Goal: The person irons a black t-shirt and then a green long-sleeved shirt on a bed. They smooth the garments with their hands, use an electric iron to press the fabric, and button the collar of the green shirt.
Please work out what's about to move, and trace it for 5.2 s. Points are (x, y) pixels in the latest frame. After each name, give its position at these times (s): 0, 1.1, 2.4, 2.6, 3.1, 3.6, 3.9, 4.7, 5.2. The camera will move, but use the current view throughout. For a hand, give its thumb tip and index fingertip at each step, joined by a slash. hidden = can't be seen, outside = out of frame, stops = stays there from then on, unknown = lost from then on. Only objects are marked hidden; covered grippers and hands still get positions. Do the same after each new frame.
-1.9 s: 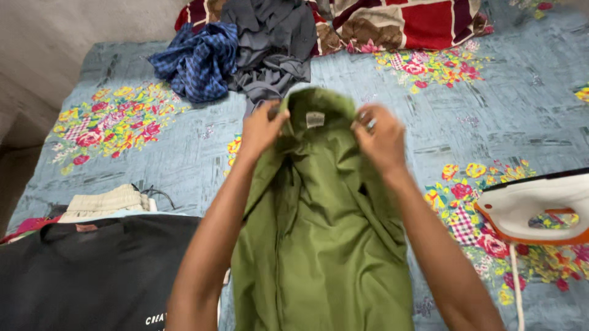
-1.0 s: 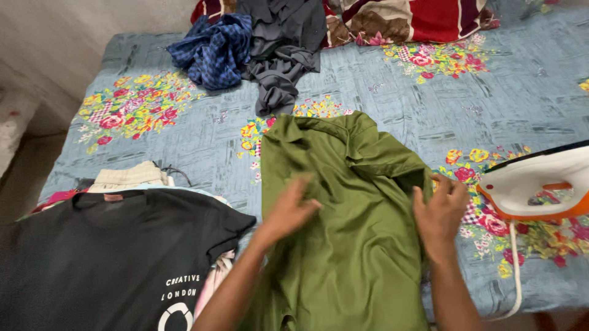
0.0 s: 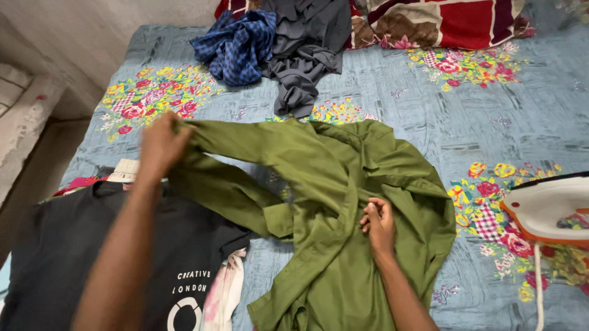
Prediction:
green long-sleeved shirt: (345, 221) (341, 225) (346, 212) (354, 216) (360, 224) (355, 229) (359, 227) (350, 232) (353, 227)
left hand: (191, 127)/(179, 126) (320, 176)/(316, 164) (354, 187)/(357, 175) (435, 206)/(438, 175) (316, 265)/(303, 240) (253, 287)/(254, 282) (262, 307)/(260, 305) (316, 197)/(308, 192) (284, 197)/(277, 188)
right hand: (372, 205)/(370, 201) (396, 204)/(400, 189) outside (464, 148)/(475, 132) (399, 246)/(402, 232) (416, 269)/(442, 261) (460, 284)/(482, 276) (367, 172)/(373, 165) (518, 238)/(551, 235)

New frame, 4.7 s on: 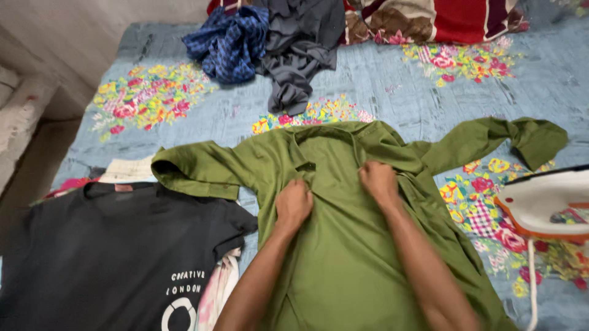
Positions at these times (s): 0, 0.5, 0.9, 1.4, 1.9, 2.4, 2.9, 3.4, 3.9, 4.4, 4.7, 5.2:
green long-sleeved shirt: (345, 225) (348, 220) (350, 218) (341, 230) (350, 226) (345, 205) (336, 213) (341, 219) stops
white and orange electric iron: (552, 204) (552, 204) (566, 194) (443, 187) (324, 196) (302, 154) (307, 153) (328, 198) (331, 201) (330, 202) (331, 200) (330, 208)
left hand: (310, 192)/(302, 187) (279, 192)/(272, 183) (287, 186)/(280, 177) (266, 163)/(256, 161) (296, 159)/(296, 153) (225, 164)/(213, 159) (256, 216)/(248, 218) (303, 263)/(310, 258) (294, 269)/(287, 270) (268, 324)/(264, 328) (253, 308)/(245, 312) (300, 209)/(285, 202)
right hand: (361, 165)/(368, 159) (509, 230)/(541, 227) (540, 225)/(588, 225) (462, 193)/(475, 187) (310, 164)/(306, 158) (291, 130)/(304, 129) (297, 131)/(311, 126) (319, 181)/(334, 171) (323, 184)/(337, 174) (322, 184)/(337, 175) (322, 185)/(336, 173) (325, 191)/(336, 182)

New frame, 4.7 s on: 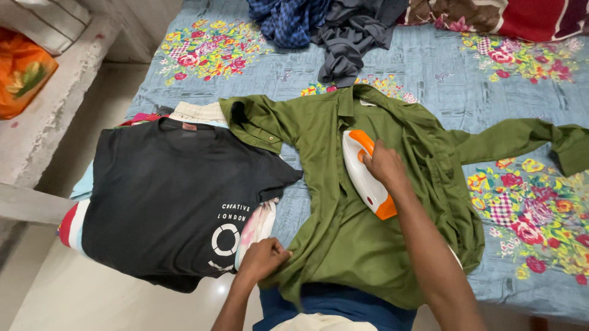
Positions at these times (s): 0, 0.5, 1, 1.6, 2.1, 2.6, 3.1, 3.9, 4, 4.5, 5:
green long-sleeved shirt: (379, 191) (374, 193) (370, 192) (372, 189) (371, 193) (367, 193) (368, 199) (360, 195) (358, 200) (369, 186) (363, 184)
white and orange electric iron: (367, 174) (366, 180) (352, 174) (354, 197) (348, 183) (350, 182) (381, 192) (360, 163) (356, 155) (349, 118) (354, 137)
left hand: (287, 250)/(279, 252) (337, 177)/(323, 169) (303, 135)/(304, 134) (298, 134)/(300, 126) (305, 223)/(286, 211) (280, 240)/(281, 237) (299, 238)/(286, 217) (326, 139)/(316, 123) (320, 134)/(312, 118) (325, 131)/(316, 118) (325, 123)/(318, 116)
right hand: (364, 157)/(377, 149) (366, 162)/(377, 156) (346, 161)/(351, 150) (359, 190)/(359, 177) (351, 170)/(354, 159) (347, 168)/(354, 155) (383, 173)/(397, 167) (359, 148)/(370, 136) (356, 137)/(367, 129) (350, 98)/(361, 93) (352, 118)/(364, 113)

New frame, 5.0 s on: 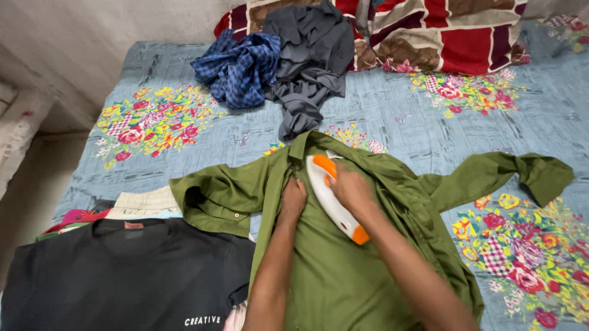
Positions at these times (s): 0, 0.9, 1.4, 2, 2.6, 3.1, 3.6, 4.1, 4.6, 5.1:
green long-sleeved shirt: (350, 239) (345, 235) (345, 235) (348, 251) (359, 253) (367, 264) (350, 258) (360, 264) (378, 272) (357, 254)
white and orange electric iron: (333, 197) (373, 212) (396, 212) (398, 210) outside outside outside outside outside outside
left hand: (299, 177)/(291, 169) (302, 175)/(290, 165) (300, 174)/(291, 165) (418, 309)/(406, 276) (465, 330)/(447, 310) outside/(443, 305) (395, 258)/(399, 262) outside/(423, 303) outside (430, 241)/(413, 223)
right hand: (328, 177)/(339, 168) (373, 193)/(387, 185) (395, 190)/(412, 187) (402, 196)/(420, 184) outside outside outside outside outside outside

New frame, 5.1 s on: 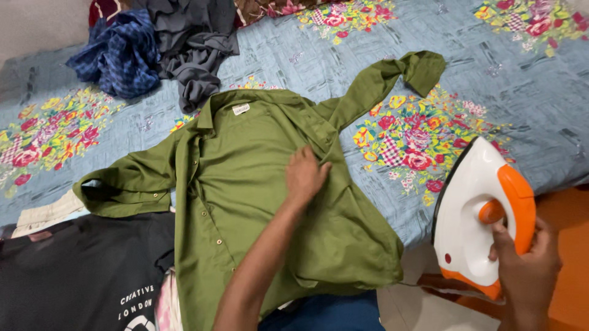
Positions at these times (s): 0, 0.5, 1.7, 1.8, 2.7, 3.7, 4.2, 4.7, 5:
green long-sleeved shirt: (271, 198) (269, 201) (274, 212) (277, 217) (282, 197) (283, 203) (279, 201) (283, 194) (284, 196)
white and orange electric iron: (483, 216) (471, 209) (465, 222) (463, 222) (465, 232) (315, 183) (266, 187) (238, 186) (259, 205)
left hand: (328, 165)/(312, 154) (271, 211)/(257, 200) (311, 95)/(310, 82) (308, 111)/(307, 101) (292, 197)/(274, 198) (280, 242)/(263, 216) (247, 256)/(226, 238) (189, 208)/(186, 208) (201, 225)/(215, 226)
right hand: (498, 226)/(516, 225) (485, 220)/(503, 219) (479, 238)/(498, 223) (480, 241)/(492, 228) (479, 252)/(482, 239) (320, 186)/(333, 158) (255, 174)/(258, 157) (229, 178)/(221, 158) (246, 202)/(229, 189)

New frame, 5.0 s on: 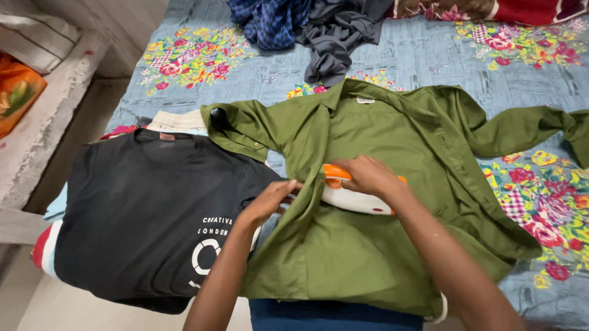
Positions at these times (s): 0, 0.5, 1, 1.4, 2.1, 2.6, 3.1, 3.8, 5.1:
green long-sleeved shirt: (379, 193) (380, 191) (379, 189) (378, 189) (376, 196) (379, 198) (389, 197) (392, 196) (383, 188)
white and orange electric iron: (354, 191) (344, 177) (337, 169) (338, 163) (331, 135) (356, 188) (384, 208) (372, 204) (360, 209)
left hand: (292, 186)/(301, 191) (291, 245)/(290, 240) (268, 182)/(267, 181) (291, 117)/(281, 107) (294, 153)/(278, 138) (292, 203)/(298, 195) (310, 241)/(300, 237) (331, 324)/(325, 315) (298, 256)/(290, 246)
right hand: (344, 184)/(331, 165) (338, 163)/(336, 144) (335, 155)/(335, 135) (338, 147)/(343, 133) (331, 114)/(339, 105) (359, 180)/(351, 159) (374, 195)/(364, 173) (369, 193)/(363, 171) (351, 201)/(341, 182)

